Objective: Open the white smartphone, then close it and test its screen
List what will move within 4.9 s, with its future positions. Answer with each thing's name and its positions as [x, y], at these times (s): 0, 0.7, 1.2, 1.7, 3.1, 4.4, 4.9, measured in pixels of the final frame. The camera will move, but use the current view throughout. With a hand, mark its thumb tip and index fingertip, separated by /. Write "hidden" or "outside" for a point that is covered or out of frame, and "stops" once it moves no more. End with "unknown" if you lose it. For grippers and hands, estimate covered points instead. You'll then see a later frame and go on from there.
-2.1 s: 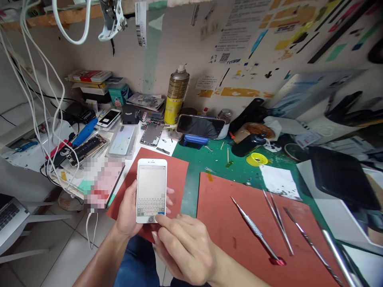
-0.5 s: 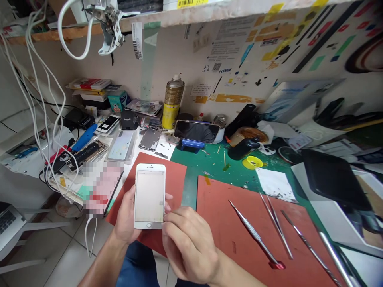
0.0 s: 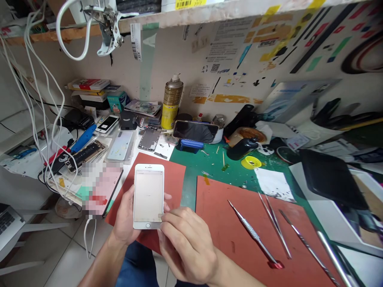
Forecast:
left hand: [137, 184]/[161, 187] [138, 186]/[154, 182] [138, 187]/[155, 182] [138, 185]/[161, 185] [138, 186]/[153, 183] [138, 187]/[154, 182] [138, 185]/[162, 187]
right hand: [165, 233]/[157, 228] [166, 216]/[163, 205] [165, 225]/[162, 216] [166, 236]/[160, 228] [165, 218]/[164, 210] [166, 223]/[162, 215] [167, 234]/[161, 232]

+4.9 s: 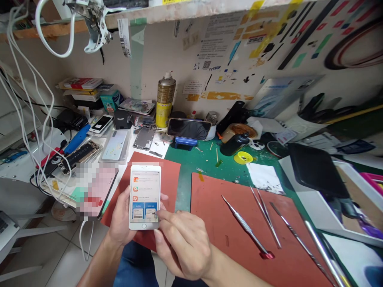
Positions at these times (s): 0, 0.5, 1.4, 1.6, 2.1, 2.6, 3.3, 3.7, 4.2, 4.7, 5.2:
right hand: [162, 233]/[156, 231] [161, 235]/[156, 233] [159, 234]/[156, 233] [159, 233]/[156, 233] [159, 232]/[155, 234] [158, 232]/[155, 233] [155, 233]/[151, 221] [154, 231]/[150, 218] [158, 236]/[153, 227] [153, 231]/[152, 216] [154, 243]/[149, 239]

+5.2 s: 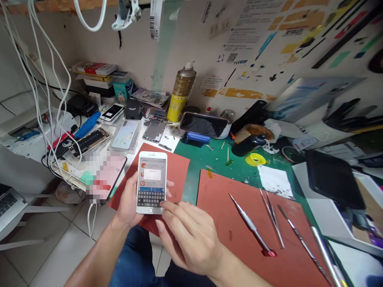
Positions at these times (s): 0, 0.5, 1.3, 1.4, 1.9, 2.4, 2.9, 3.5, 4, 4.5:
white smartphone: [152, 183] [151, 183] [164, 178] [163, 180] [164, 182] stops
left hand: [140, 170]/[164, 173] [139, 171]/[163, 172] [151, 166]/[175, 167] [152, 167]/[175, 168] [151, 169]/[179, 178] [152, 171]/[180, 179] [151, 170]/[179, 178] [152, 172]/[179, 178] [152, 172]/[179, 176] [154, 172]/[177, 173]
right hand: [163, 226]/[159, 222] [170, 228]/[166, 224] [181, 234]/[175, 224] [179, 235]/[173, 225] [159, 240]/[155, 224] [153, 241]/[151, 220] [153, 241]/[151, 221] [154, 244]/[151, 223] [154, 245]/[151, 223] [167, 237]/[166, 214]

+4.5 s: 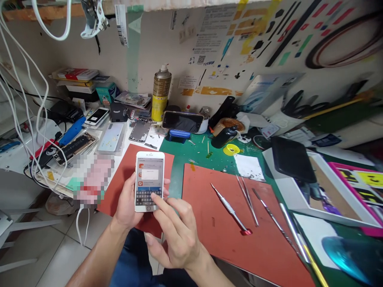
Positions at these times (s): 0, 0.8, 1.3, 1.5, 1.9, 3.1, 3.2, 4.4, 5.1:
right hand: [151, 232]/[150, 210] [149, 228]/[152, 206] [165, 214]/[162, 206] [176, 208]/[168, 203] [164, 194]/[162, 187] [147, 239]/[146, 228] [151, 238]/[149, 232] [142, 221]/[144, 202] [146, 222]/[145, 208]

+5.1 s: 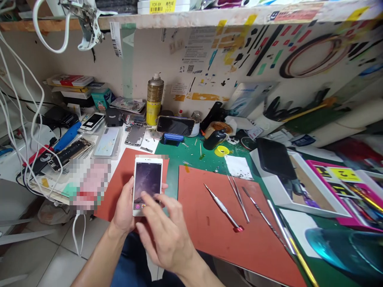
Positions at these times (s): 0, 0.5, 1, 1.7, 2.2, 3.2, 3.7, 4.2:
left hand: [136, 176]/[158, 177] [136, 176]/[162, 180] [136, 177]/[150, 173] [135, 177]/[158, 176] [135, 176]/[158, 175] [136, 176]/[157, 174] [136, 176]/[161, 179] [136, 177]/[156, 172]
right hand: [144, 225]/[143, 211] [142, 230]/[138, 220] [157, 204]/[155, 191] [178, 219]/[167, 212] [178, 218]/[167, 212] [159, 229]/[151, 215] [160, 242]/[152, 231] [155, 234]/[149, 213]

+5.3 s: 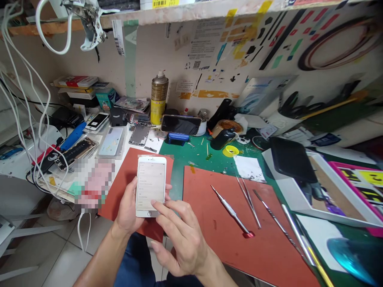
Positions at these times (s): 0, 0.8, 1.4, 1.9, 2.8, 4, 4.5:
right hand: [157, 240]/[152, 216] [160, 226]/[158, 210] [145, 246]/[143, 225] [161, 234]/[156, 231] [159, 226]/[154, 214] [160, 234]/[154, 225] [159, 234]/[154, 225]

